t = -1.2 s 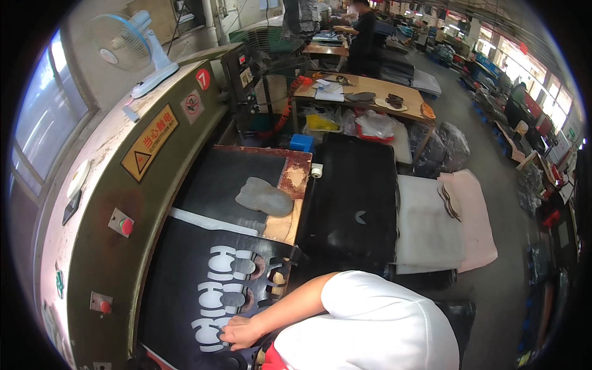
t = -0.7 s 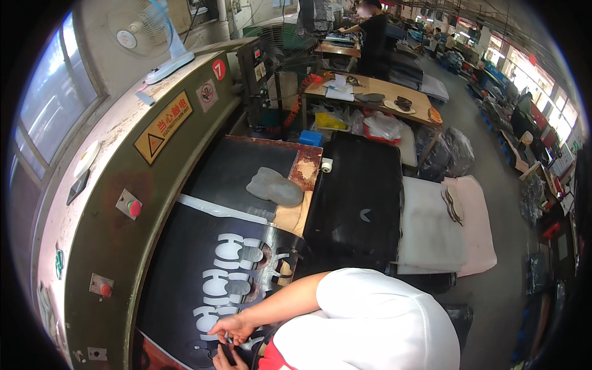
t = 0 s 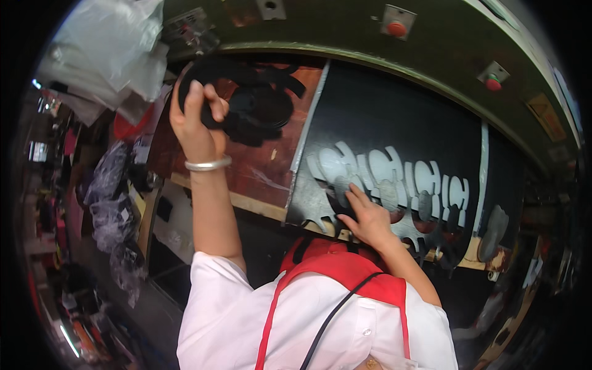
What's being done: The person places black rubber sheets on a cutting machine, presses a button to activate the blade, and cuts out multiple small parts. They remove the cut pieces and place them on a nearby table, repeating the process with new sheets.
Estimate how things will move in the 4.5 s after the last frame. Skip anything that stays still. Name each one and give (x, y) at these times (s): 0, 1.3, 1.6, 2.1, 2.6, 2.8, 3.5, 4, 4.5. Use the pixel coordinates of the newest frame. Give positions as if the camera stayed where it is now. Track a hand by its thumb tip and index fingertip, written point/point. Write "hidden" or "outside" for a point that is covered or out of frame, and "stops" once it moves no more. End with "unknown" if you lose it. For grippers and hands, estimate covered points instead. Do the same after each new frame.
stack of black cut rubber pieces: (242, 98) hidden hidden (248, 229) (209, 257) (179, 234) (101, 196) (114, 165) (118, 152)
clear plastic bottle with blue label: hidden hidden hidden hidden hidden hidden (121, 152) (121, 152) (141, 141)
left hand: (196, 85)/(194, 66) (258, 97)/(259, 63) (270, 104)/(259, 52) (190, 254)/(211, 178) (199, 315)/(188, 239) (178, 275)/(150, 234) (97, 209)/(97, 193) (111, 179)/(122, 156) (141, 152)/(140, 153)
right hand: (341, 218)/(348, 194) (379, 233)/(385, 227) (373, 224)/(378, 218) (270, 267)/(284, 236) (225, 255)/(238, 235) (173, 240)/(188, 218) (105, 206)/(102, 181) (113, 173)/(110, 156) (119, 155)/(115, 142)

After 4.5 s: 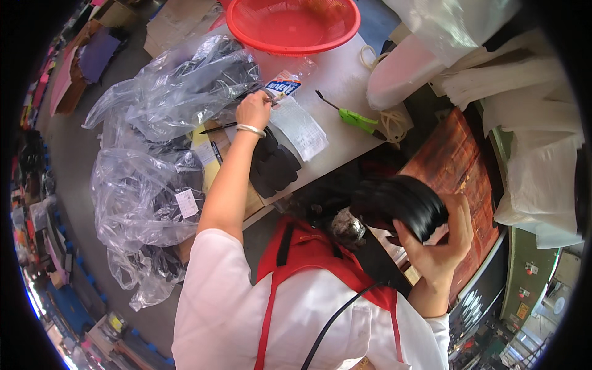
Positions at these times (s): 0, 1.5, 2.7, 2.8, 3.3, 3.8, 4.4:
stack of black cut rubber pieces: (400, 205) (374, 138) (334, 122) (322, 107) (309, 133) (302, 141) (298, 142)
clear plastic bottle with blue label: (284, 85) (303, 73) (294, 14) stops
left hand: (270, 102)/(266, 100) (279, 88)/(301, 53) (268, 101)/(279, 89) (244, 117)/(253, 101) (223, 162)/(229, 145) (232, 157)/(241, 140) (218, 152)/(225, 133)
right hand: (404, 219)/(432, 199) (386, 148)/(409, 133) (353, 110)/(374, 108) (337, 96)/(359, 92) (328, 149)/(326, 158) (314, 135)/(336, 127) (317, 136)/(327, 128)

